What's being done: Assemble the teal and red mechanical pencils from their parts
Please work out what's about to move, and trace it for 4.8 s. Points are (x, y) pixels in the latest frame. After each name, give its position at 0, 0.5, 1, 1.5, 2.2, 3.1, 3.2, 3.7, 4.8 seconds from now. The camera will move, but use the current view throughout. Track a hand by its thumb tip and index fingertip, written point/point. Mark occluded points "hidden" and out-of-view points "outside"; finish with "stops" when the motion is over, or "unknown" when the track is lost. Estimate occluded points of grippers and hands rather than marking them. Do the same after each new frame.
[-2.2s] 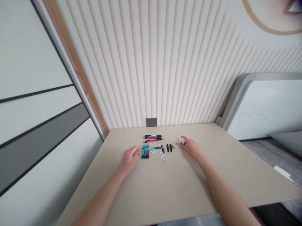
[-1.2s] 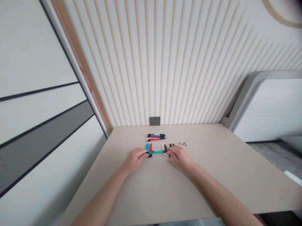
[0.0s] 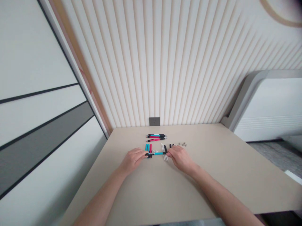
left hand: (146, 157)/(149, 155) (147, 157)/(148, 160) (143, 157)/(147, 152) (147, 157)/(149, 155) (147, 158)/(150, 155) (146, 158)/(148, 156) (147, 158)/(147, 158) (148, 157)/(147, 161) (148, 157)/(148, 159)
right hand: (167, 154)/(170, 157) (167, 154)/(170, 157) (167, 157)/(165, 164) (168, 154)/(169, 157) (167, 154)/(169, 156) (166, 154)/(170, 163) (166, 154)/(170, 162) (168, 154)/(170, 157) (168, 152)/(170, 159)

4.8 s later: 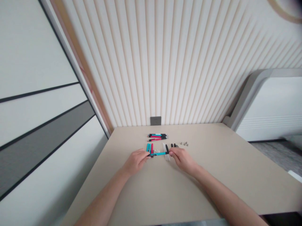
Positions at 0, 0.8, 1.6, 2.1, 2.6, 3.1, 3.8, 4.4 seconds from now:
black pencil grip: (167, 153) (166, 154) (166, 152) (168, 153) (167, 153) (167, 161) (166, 156) (165, 161)
left hand: (150, 157)/(150, 158) (147, 155)/(150, 152) (146, 153)/(150, 148) (150, 157)/(152, 151) (149, 157)/(151, 159) (150, 159)/(151, 157) stops
right hand: (170, 152)/(171, 158) (169, 151)/(166, 161) (171, 148)/(167, 159) (170, 148)/(174, 159) (169, 151)/(174, 160) (169, 159)/(169, 169) (168, 157)/(165, 159) (166, 159)/(164, 166)

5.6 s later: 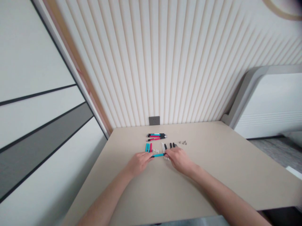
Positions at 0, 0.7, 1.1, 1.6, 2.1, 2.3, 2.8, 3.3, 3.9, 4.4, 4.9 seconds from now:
teal pencil barrel with clip: (157, 156) (155, 154) (155, 154) (155, 155) (155, 154) (155, 154) (155, 155) (150, 149) (154, 152) (151, 147) (149, 145)
black pencil grip: (165, 154) (165, 153) (164, 153) (165, 155) (165, 154) (166, 154) (166, 155) (170, 152) (168, 156) (170, 153) (172, 147)
thin white refill tube: hidden hidden hidden hidden hidden hidden hidden (161, 150) (158, 155) (157, 151) (154, 149)
left hand: (153, 159)/(155, 157) (151, 157)/(154, 155) (150, 156)/(153, 155) (151, 158)/(154, 156) (151, 157)/(154, 155) (151, 157)/(154, 155) (151, 158)/(154, 155) (146, 151)/(149, 151) (150, 153)/(153, 152) (147, 151)/(149, 148) (146, 149)/(147, 147)
right hand: (166, 155)/(168, 159) (166, 155)/(165, 154) (167, 154)/(164, 154) (164, 158)/(162, 154) (165, 155)/(162, 155) (165, 157)/(162, 154) (165, 157)/(162, 155) (168, 153)/(165, 152) (164, 156)/(161, 156) (167, 154)/(166, 154) (171, 145)/(172, 147)

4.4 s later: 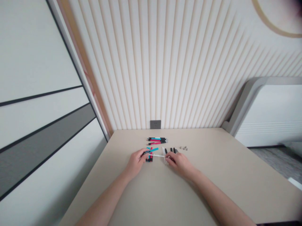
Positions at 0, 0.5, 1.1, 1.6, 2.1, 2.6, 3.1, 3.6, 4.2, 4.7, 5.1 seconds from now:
black pencil grip: (170, 158) (173, 152) (170, 155) (169, 154) (169, 151) stops
right hand: (167, 159)/(166, 159) (171, 149)/(172, 152) (172, 148)/(173, 151) (169, 157)/(170, 156) (172, 155)/(172, 156) (176, 153)/(175, 155) (173, 153)/(173, 156) (169, 149)/(168, 151) (167, 145)/(167, 146) (180, 148)/(181, 151) (181, 148)/(181, 152)

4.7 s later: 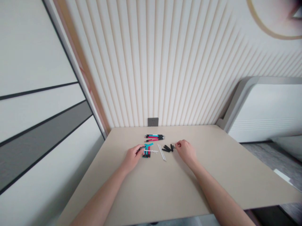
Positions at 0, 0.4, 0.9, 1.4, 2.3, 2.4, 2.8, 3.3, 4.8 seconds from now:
right hand: (177, 145)/(178, 147) (178, 145)/(178, 148) (172, 152)/(168, 148) (168, 151)/(169, 151) (167, 151)/(166, 151) (167, 151)/(167, 151) (167, 151)/(166, 150) (174, 149)/(171, 148) (170, 153)/(166, 148)

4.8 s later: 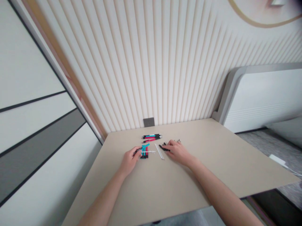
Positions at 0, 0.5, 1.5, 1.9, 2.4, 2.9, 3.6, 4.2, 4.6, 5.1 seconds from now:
teal pencil barrel with clip: (143, 147) (143, 147) (140, 145) (139, 146) (138, 147) (150, 161) (140, 148) (137, 151) (138, 152) (139, 153)
thin white refill tube: (149, 151) (149, 152) (159, 149) (159, 150) (158, 149) (158, 149) (158, 149) hidden hidden hidden
left hand: (141, 151)/(143, 149) (141, 151)/(143, 149) (139, 150)/(140, 148) (138, 150)/(139, 149) (137, 151)/(138, 149) (148, 164)/(149, 163) (138, 151)/(139, 149) (137, 154)/(138, 152) (139, 156)/(139, 155) (138, 157)/(141, 155)
right hand: (168, 152)/(163, 147) (165, 151)/(162, 149) (164, 152)/(166, 155) (165, 154)/(168, 158) (164, 152)/(167, 157) (154, 166)/(152, 163) (157, 159)/(154, 157) (159, 153)/(158, 153) (157, 153)/(155, 154) (158, 154)/(154, 155)

